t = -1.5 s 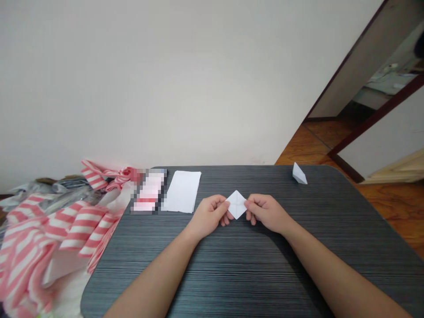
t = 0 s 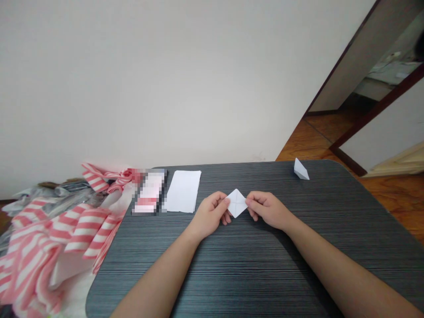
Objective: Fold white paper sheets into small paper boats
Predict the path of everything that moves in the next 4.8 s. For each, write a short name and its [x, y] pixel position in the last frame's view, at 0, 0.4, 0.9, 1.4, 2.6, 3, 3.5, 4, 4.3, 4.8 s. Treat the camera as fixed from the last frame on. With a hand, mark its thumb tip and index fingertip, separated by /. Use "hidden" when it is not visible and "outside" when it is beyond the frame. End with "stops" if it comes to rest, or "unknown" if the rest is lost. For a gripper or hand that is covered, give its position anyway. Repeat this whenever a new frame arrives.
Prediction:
left hand: [230, 199]/[231, 205] [232, 199]/[230, 195] [234, 201]/[232, 197] [236, 202]/[238, 208] [234, 202]/[234, 210] [234, 202]/[236, 211] [234, 201]/[239, 211] [238, 206]/[241, 213] [237, 205]/[238, 213] [236, 203]/[236, 212]
right hand: [246, 201]/[251, 211] [246, 203]/[250, 212] [247, 207]/[238, 191] [247, 206]/[246, 204] [247, 208]/[240, 206] [243, 214]/[239, 210] [244, 210]/[240, 212] [243, 207]/[244, 209] [243, 207]/[244, 206] [242, 207]/[243, 212]

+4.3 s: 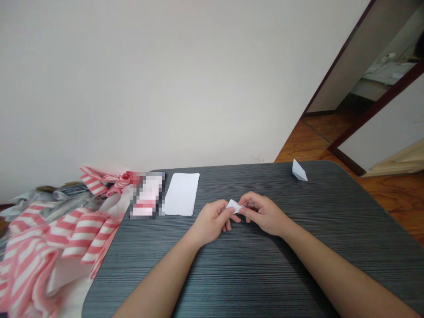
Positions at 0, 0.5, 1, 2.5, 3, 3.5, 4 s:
right hand: [241, 210]/[241, 209] [240, 210]/[241, 215] [241, 209]/[244, 218] [240, 212]/[244, 221] [239, 214]/[245, 223] [239, 213]/[245, 223] [242, 208]/[246, 219]

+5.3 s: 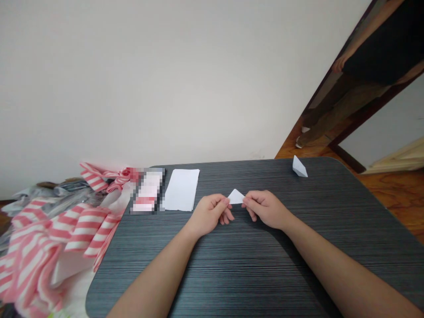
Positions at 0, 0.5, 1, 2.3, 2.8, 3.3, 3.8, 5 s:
folded white paper boat: [236, 197] [235, 201] [234, 206] [238, 207] [238, 207] [237, 205] [235, 203] [233, 201]
left hand: [230, 199]/[232, 208] [232, 202]/[232, 212] [232, 201]/[234, 207] [242, 215]/[243, 207] [240, 213]/[243, 210] [239, 211]/[242, 208] [235, 206]/[236, 194] [234, 204]/[234, 206]
right hand: [244, 200]/[245, 210] [243, 203]/[246, 213] [243, 205]/[245, 215] [239, 210]/[236, 206] [240, 208]/[230, 204] [240, 208]/[230, 198] [242, 205]/[231, 193] [242, 205]/[236, 194]

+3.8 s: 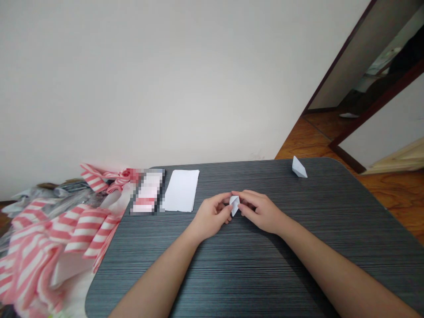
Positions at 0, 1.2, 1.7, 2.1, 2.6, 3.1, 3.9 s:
folded white paper boat: [235, 205] [232, 202] [233, 204] [233, 206] [234, 208] [234, 213] [233, 207]
left hand: [234, 207]/[235, 195] [233, 205]/[234, 208] [235, 208]/[236, 206] [236, 210]/[239, 217] [235, 207]/[237, 212] [235, 207]/[236, 215] [236, 211]/[237, 218]
right hand: [241, 206]/[230, 195] [241, 207]/[235, 196] [239, 208]/[238, 215] [238, 209]/[242, 217] [238, 210]/[242, 218] [238, 212]/[246, 221] [239, 207]/[242, 215]

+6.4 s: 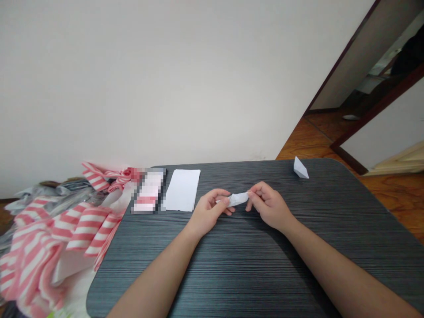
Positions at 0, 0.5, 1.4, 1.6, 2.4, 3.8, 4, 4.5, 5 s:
folded white paper boat: [237, 199] [235, 200] [237, 203] [237, 203] [237, 203] [239, 200] [239, 200] [238, 202] [238, 210]
left hand: [231, 200]/[231, 196] [232, 200]/[235, 205] [238, 209]/[239, 217] [237, 208]/[239, 216] [238, 208]/[238, 217] [236, 206]/[238, 215] [234, 206]/[236, 215] [236, 208]/[237, 216] [236, 209]/[238, 219]
right hand: [249, 194]/[249, 197] [249, 195]/[247, 195] [241, 204]/[245, 212] [240, 204]/[243, 211] [240, 204]/[243, 213] [243, 203]/[243, 210] [242, 203]/[244, 209] [244, 201]/[246, 209] [246, 199]/[251, 213]

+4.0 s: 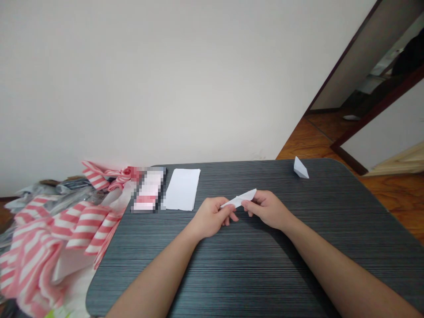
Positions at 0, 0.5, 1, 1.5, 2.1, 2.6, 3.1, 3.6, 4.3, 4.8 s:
folded white paper boat: [239, 200] [238, 202] [239, 209] [236, 204] [238, 203] [238, 203] [235, 203] [236, 203] [235, 202] [233, 202]
left hand: [235, 206]/[236, 214] [237, 207]/[238, 215] [237, 208]/[238, 219] [235, 202]/[235, 205] [234, 205]/[233, 204] [235, 205]/[236, 205] [234, 203]/[240, 205] [235, 204]/[240, 207] [233, 203]/[237, 206] [232, 203]/[239, 203]

